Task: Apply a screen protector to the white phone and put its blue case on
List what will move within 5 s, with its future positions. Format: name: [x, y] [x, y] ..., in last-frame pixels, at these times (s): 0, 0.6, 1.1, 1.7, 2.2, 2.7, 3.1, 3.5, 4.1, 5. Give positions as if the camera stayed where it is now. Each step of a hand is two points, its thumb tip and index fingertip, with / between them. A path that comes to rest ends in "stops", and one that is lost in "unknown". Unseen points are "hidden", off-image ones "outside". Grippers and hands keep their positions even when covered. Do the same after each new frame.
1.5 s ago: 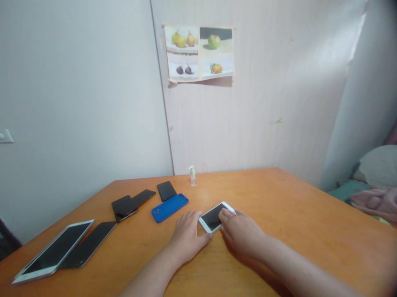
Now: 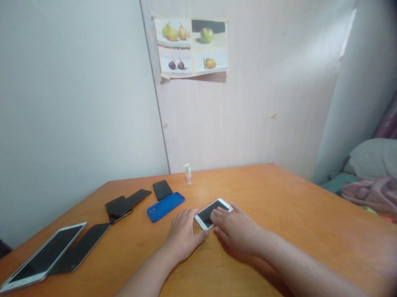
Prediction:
small white cleaning wipe: [213, 216] [223, 207] [222, 204] [205, 215] [207, 211] [209, 208] [210, 205] [219, 201] [204, 220] [211, 220]
left hand: [206, 230]/[201, 214] [205, 231]/[201, 213] [205, 230]/[201, 214] [208, 230]/[200, 217] [207, 229]/[199, 221] stops
right hand: [217, 226]/[214, 224] [221, 217]/[221, 217] [220, 214]/[219, 214] [209, 228]/[203, 224] [208, 221]/[202, 216] [205, 220]/[200, 213] [211, 215]/[208, 206] [218, 210]/[216, 202] [209, 233]/[201, 223] [214, 231]/[209, 227]

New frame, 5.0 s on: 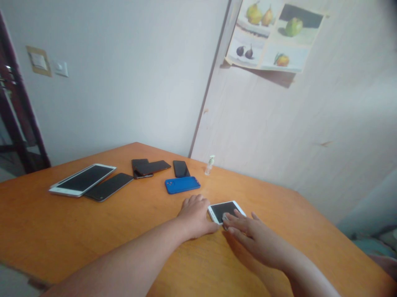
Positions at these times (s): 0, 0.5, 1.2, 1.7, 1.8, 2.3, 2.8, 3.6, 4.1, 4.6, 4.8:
small white cleaning wipe: [225, 217] [228, 215] [227, 205] [229, 205] [229, 204] [230, 204] [232, 204] [240, 212] [229, 207] [239, 212] [226, 217]
right hand: [227, 228]/[219, 221] [228, 226]/[221, 218] [229, 215]/[224, 207] [231, 214]/[226, 206] [231, 214]/[227, 205] [231, 213]/[228, 204] [232, 213]/[230, 204] [239, 219]/[234, 216] [228, 216]/[225, 208] [236, 222]/[232, 214] [230, 232]/[224, 223]

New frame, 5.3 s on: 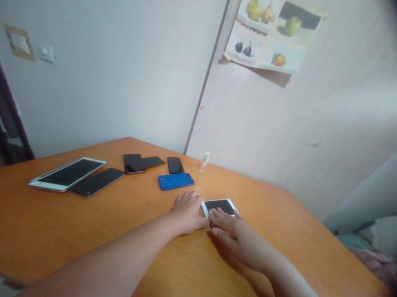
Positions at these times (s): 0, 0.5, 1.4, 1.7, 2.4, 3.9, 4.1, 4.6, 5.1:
small white cleaning wipe: [211, 214] [209, 207] [205, 202] [209, 205] [221, 200] [228, 210] [218, 213] stops
right hand: [217, 229]/[209, 219] [211, 221]/[204, 211] [208, 213]/[203, 204] [210, 211]/[203, 206] [219, 207]/[217, 201] [226, 225]/[222, 213] [223, 231]/[216, 220] [219, 230]/[214, 226] [221, 225]/[219, 229]

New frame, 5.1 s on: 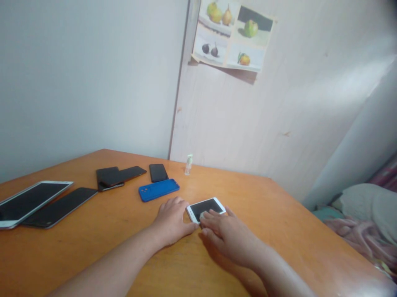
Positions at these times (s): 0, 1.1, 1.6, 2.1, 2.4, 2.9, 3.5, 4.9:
small white cleaning wipe: [203, 217] [216, 202] [220, 207] [194, 213] [212, 200] [200, 202] [190, 210] [209, 213]
left hand: [196, 225]/[190, 213] [195, 224]/[191, 212] [195, 224]/[191, 212] [196, 224]/[190, 212] [196, 225]/[190, 213] [195, 222]/[191, 201] [196, 223]/[191, 198] [194, 224]/[194, 208]
right hand: [207, 227]/[207, 231] [216, 209]/[214, 206] [216, 214]/[217, 217] [199, 225]/[191, 219] [210, 208]/[208, 201] [199, 212]/[196, 203] [197, 226]/[190, 213] [209, 227]/[206, 229]

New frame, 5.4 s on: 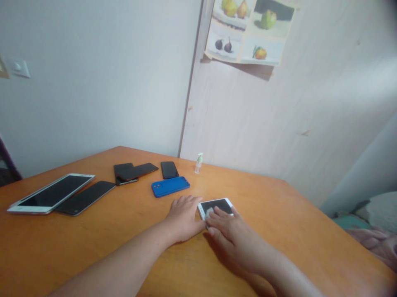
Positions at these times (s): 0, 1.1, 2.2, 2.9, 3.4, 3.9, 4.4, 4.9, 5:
small white cleaning wipe: [210, 213] [226, 205] hidden [222, 199] [218, 200] [222, 201] [227, 203] [229, 209] [221, 212]
right hand: [213, 228]/[206, 226] [230, 207]/[226, 204] [212, 214]/[213, 212] [218, 208]/[215, 201] [216, 211]/[213, 201] [220, 211]/[218, 202] [224, 214]/[222, 206] [229, 219]/[224, 212] [224, 226]/[217, 218]

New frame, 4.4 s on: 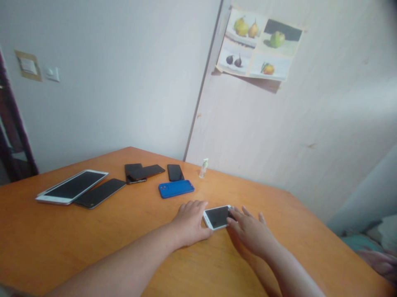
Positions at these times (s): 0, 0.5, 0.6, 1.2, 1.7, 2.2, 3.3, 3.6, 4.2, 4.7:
small white cleaning wipe: [231, 210] [232, 216] [224, 218] [215, 222] [213, 225] [221, 208] [229, 210] [211, 218] [230, 216] [215, 217]
right hand: [228, 221]/[226, 212] [232, 226]/[228, 219] [227, 232]/[221, 224] [221, 235]/[215, 232] [217, 233]/[211, 237] [223, 215]/[219, 209] [227, 222]/[224, 212] [217, 237]/[209, 223] [228, 231]/[226, 225] [218, 235]/[213, 232]

